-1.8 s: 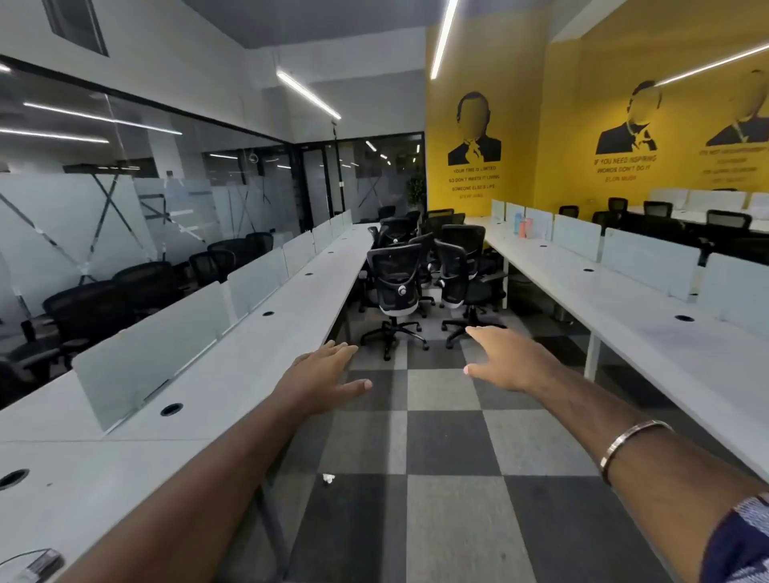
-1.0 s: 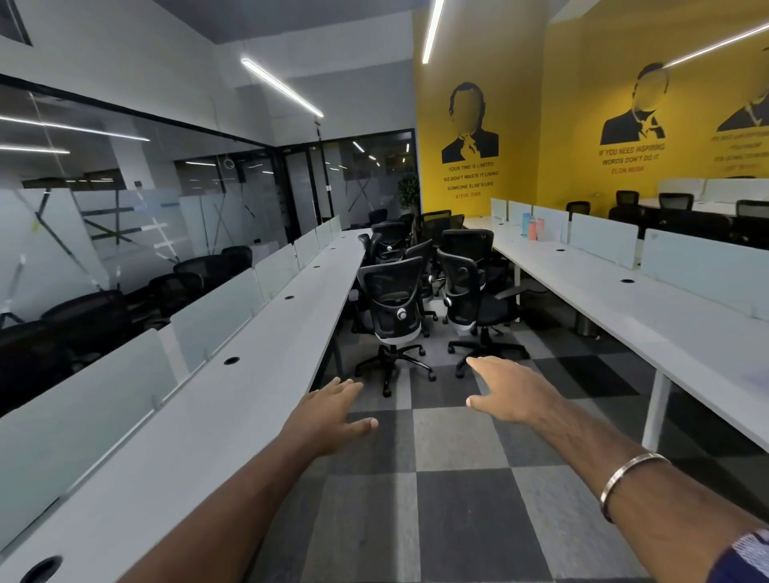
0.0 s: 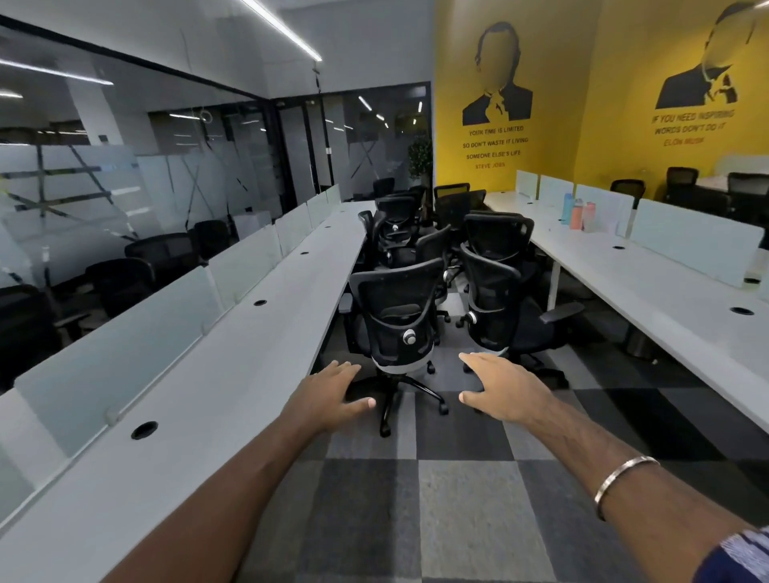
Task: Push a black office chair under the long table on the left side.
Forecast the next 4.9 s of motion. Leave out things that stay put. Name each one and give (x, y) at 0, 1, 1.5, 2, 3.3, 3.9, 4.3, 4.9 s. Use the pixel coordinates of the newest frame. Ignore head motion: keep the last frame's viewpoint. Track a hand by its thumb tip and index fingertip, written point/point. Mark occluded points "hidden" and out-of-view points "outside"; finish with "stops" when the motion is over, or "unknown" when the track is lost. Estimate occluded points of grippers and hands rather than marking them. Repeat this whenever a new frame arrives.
black mesh-back office chair: (396, 331) (396, 331) (398, 325) (396, 331) (400, 399) (400, 448) (410, 511) outside
left hand: (370, 395)/(356, 360) (383, 301)/(374, 294) (381, 276)/(375, 264) (386, 281)/(381, 273) (379, 357)/(371, 345) (381, 421)/(368, 402) (392, 514)/(377, 483) outside
right hand: (462, 390)/(464, 352) (423, 296)/(425, 284) (410, 275)/(407, 261) (405, 280)/(408, 273) (411, 349)/(411, 338) (440, 409)/(442, 392) (469, 489)/(472, 466) outside

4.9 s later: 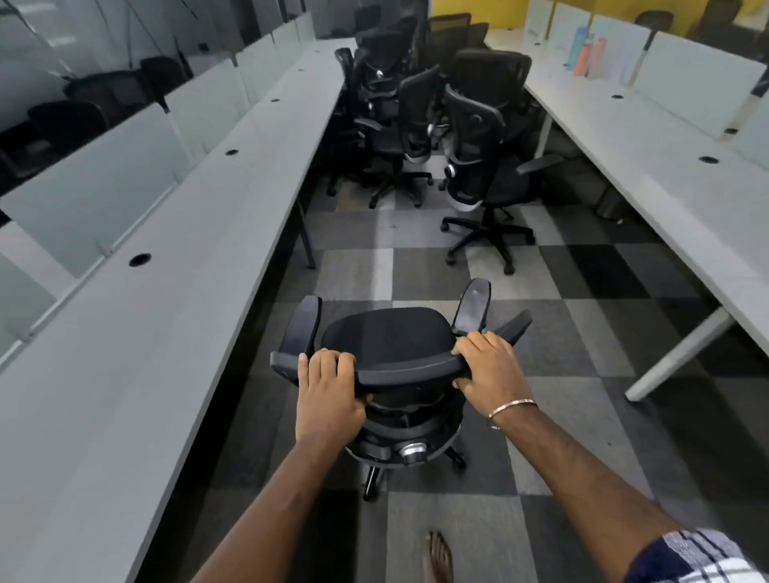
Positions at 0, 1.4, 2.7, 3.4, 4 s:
black mesh-back office chair: (396, 385) outside hidden hidden hidden
left hand: (364, 406)/(351, 378) outside unknown
right hand: (460, 398)/(461, 369) outside unknown

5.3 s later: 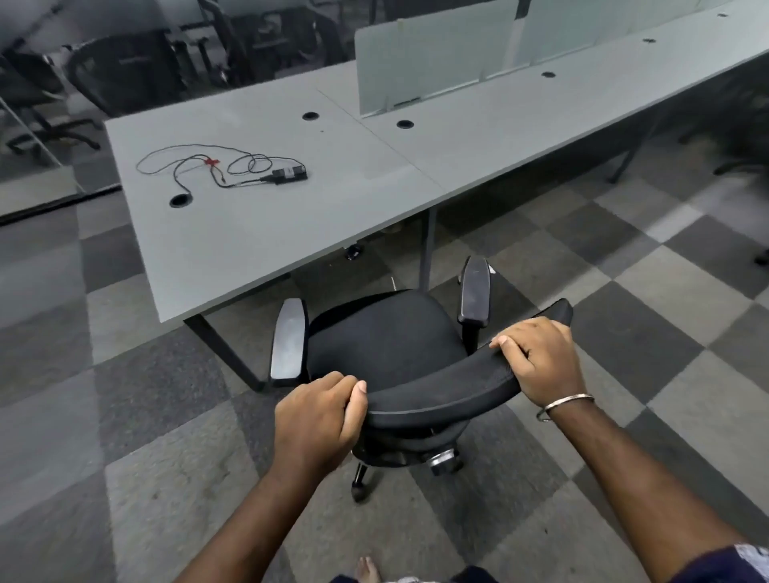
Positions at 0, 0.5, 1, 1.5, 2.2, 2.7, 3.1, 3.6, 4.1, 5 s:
black mesh-back office chair: (396, 379) (448, 349) (478, 361) (455, 349) (433, 351) (435, 345) (435, 347) (431, 357) (434, 355) (399, 367)
left hand: (355, 382)/(341, 410) (410, 377)/(405, 405) (416, 404)/(416, 428) (439, 361)/(421, 365) (476, 296)/(459, 304) (479, 298)/(468, 301) (491, 303)/(481, 303) (496, 311)/(471, 308) (412, 329)/(405, 329) (299, 394)/(285, 397)
right hand: (507, 336)/(497, 350) (518, 305)/(526, 323) (528, 335)/(556, 343) (503, 314)/(500, 315) (475, 284)/(481, 268) (471, 283)/(471, 270) (471, 282)/(463, 262) (472, 294)/(471, 267) (446, 289)/(436, 283) (297, 368)/(312, 346)

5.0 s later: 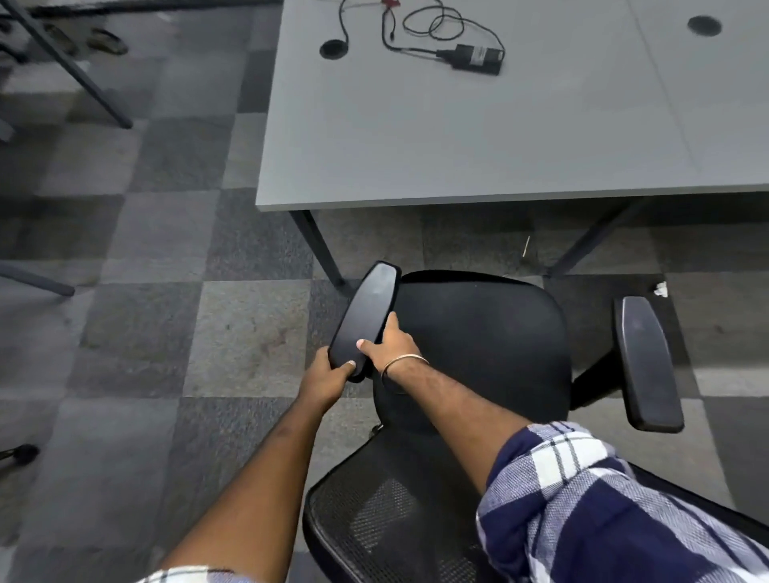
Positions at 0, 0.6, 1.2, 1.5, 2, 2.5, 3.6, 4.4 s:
black mesh-back office chair: (475, 403) (468, 403) (471, 414) (470, 423) (495, 423) (506, 416) (536, 487) outside
left hand: (351, 365)/(338, 354) (363, 380)/(361, 383) (344, 381)/(346, 388) (367, 377)/(343, 358) (386, 345)/(333, 309) (388, 346)/(333, 319) (475, 465)/(463, 398) outside
right hand: (360, 342)/(391, 318) (354, 352)/(395, 314) (351, 365)/(379, 358) (493, 343)/(513, 319) (610, 374)/(643, 313) (608, 362)/(648, 307) (666, 520)/(656, 437) outside

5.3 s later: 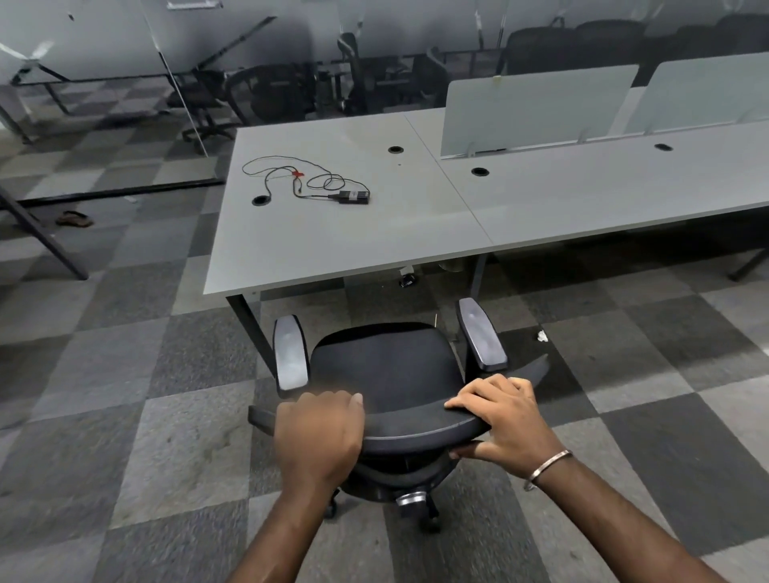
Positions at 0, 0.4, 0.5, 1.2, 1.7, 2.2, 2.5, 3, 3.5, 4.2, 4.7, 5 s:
black mesh-back office chair: (394, 415) (378, 370) (377, 357) (405, 306) (414, 302) (413, 306) (405, 289) (405, 288) (391, 310) (371, 321) (372, 319) (374, 294)
left hand: (351, 395)/(343, 421) (352, 353)/(343, 376) (350, 339)/(341, 363) (388, 302)/(382, 318) (411, 339)/(389, 317) (394, 336)/(367, 332) (395, 317)/(374, 307) (338, 272)/(329, 274) (306, 315)/(278, 295) (294, 311)/(270, 328) (298, 303)/(279, 319) (305, 279)/(303, 286)
right hand: (447, 453)/(447, 405) (434, 401)/(436, 361) (432, 389)/(432, 350) (467, 317)/(454, 291) (465, 313)/(462, 293) (462, 326)/(468, 309) (464, 301)/(459, 280) (460, 297)/(464, 282) (453, 292)/(453, 292) (421, 308)/(427, 296) (420, 314)/(425, 301) (422, 317)/(425, 302)

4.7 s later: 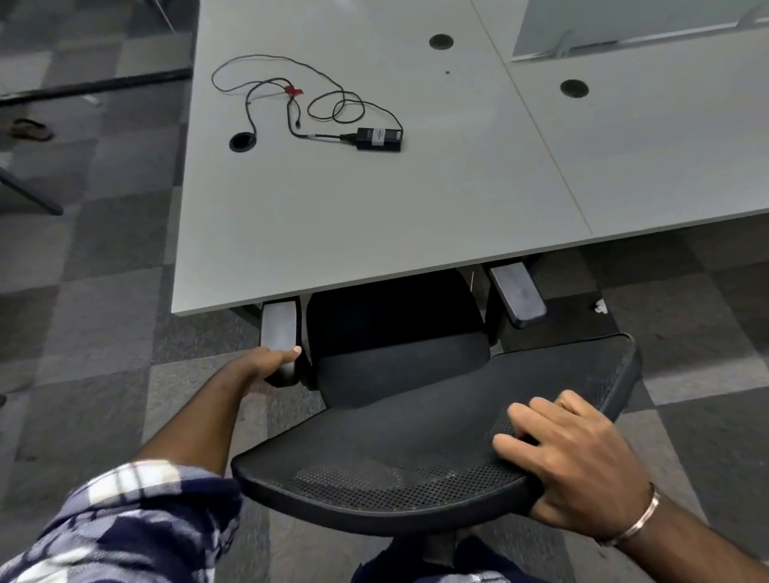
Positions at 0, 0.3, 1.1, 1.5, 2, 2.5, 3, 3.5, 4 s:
black mesh-back office chair: (415, 409) (427, 408) (389, 335) (383, 360) (378, 395) (361, 393) (335, 400) (338, 420) (338, 425)
left hand: (302, 348)/(277, 361) (307, 391)/(306, 381) (254, 287)/(284, 327) (246, 302)/(267, 345) (229, 325)/(241, 371) (359, 378)/(338, 391) (308, 376)/(296, 401) (297, 399)/(289, 425) (326, 418)/(325, 411)
right hand: (510, 473)/(522, 453) (512, 475)/(523, 458) (424, 351)/(454, 311) (409, 372)/(444, 333) (405, 410)/(431, 380) (462, 388)/(463, 343) (417, 405)/(448, 371) (409, 434)/(444, 397) (377, 456)/(408, 407)

